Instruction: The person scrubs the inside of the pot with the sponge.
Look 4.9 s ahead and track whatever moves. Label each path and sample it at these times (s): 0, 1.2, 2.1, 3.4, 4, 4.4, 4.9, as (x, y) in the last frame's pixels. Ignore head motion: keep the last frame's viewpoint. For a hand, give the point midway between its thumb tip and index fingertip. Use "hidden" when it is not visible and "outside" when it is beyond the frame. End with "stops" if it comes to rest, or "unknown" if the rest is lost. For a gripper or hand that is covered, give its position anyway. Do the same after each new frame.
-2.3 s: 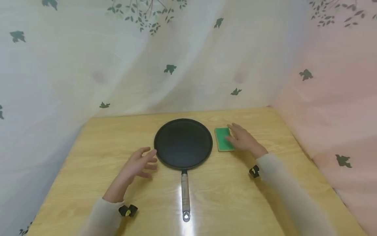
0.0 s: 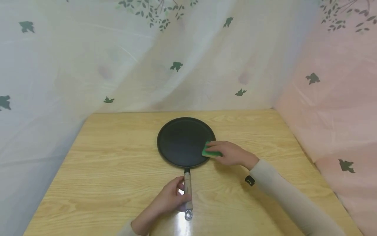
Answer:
green and yellow sponge: (211, 150) (205, 158) (191, 164) (169, 158) (164, 156) (162, 153) (160, 149)
right hand: (211, 152) (205, 161) (190, 166) (166, 161) (161, 157) (159, 153) (156, 149)

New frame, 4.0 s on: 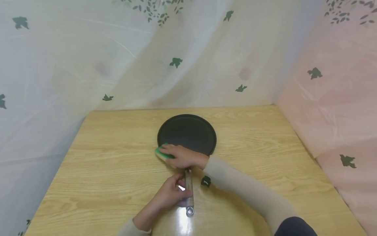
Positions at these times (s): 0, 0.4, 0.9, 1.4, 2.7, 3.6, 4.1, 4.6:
green and yellow sponge: (165, 153) (162, 151) (160, 146) (159, 142) (163, 129) (170, 122) (179, 119) (188, 116)
right hand: (162, 155) (159, 151) (157, 146) (156, 141) (161, 129) (169, 126) (177, 124) (185, 122)

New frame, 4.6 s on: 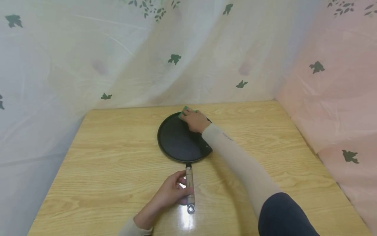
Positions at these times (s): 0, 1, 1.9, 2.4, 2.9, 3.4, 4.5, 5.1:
green and yellow sponge: (188, 114) (202, 118) (211, 126) (214, 132) (214, 138) (213, 142) (202, 156) (192, 159)
right hand: (184, 120) (200, 122) (209, 131) (212, 136) (213, 142) (213, 147) (202, 159) (192, 161)

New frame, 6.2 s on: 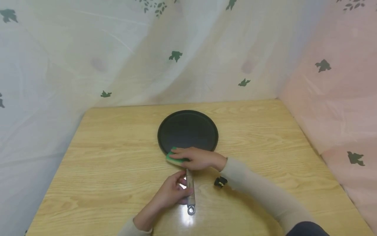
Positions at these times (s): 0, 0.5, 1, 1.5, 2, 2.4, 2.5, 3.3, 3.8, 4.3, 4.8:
green and yellow sponge: (177, 157) (170, 153) (165, 150) (162, 146) (160, 141) (159, 138) (160, 137) (160, 132) (163, 127) (169, 118) (177, 115)
right hand: (175, 160) (167, 155) (162, 151) (159, 147) (157, 142) (156, 137) unknown

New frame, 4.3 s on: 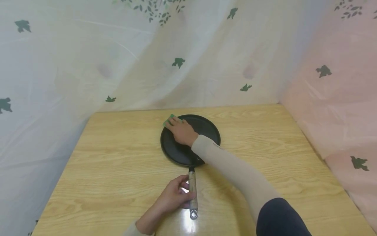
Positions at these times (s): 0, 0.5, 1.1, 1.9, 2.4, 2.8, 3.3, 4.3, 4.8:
green and yellow sponge: (172, 123) (180, 119) (194, 116) (204, 118) (208, 119) (212, 122) (216, 125) (223, 136) (223, 140)
right hand: (170, 127) (176, 124) (188, 122) (198, 124) (202, 125) (206, 127) (210, 132) (217, 140) (217, 147)

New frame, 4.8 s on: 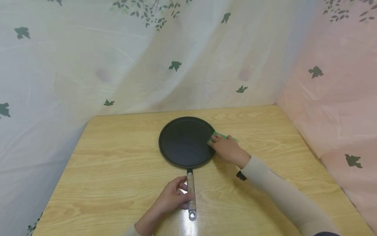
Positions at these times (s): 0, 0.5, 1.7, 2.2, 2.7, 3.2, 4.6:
green and yellow sponge: (220, 141) (217, 146) (205, 159) (195, 160) (185, 159) (177, 156) (169, 142)
right hand: (214, 147) (213, 150) (202, 163) (193, 165) (182, 164) (175, 160) (166, 145)

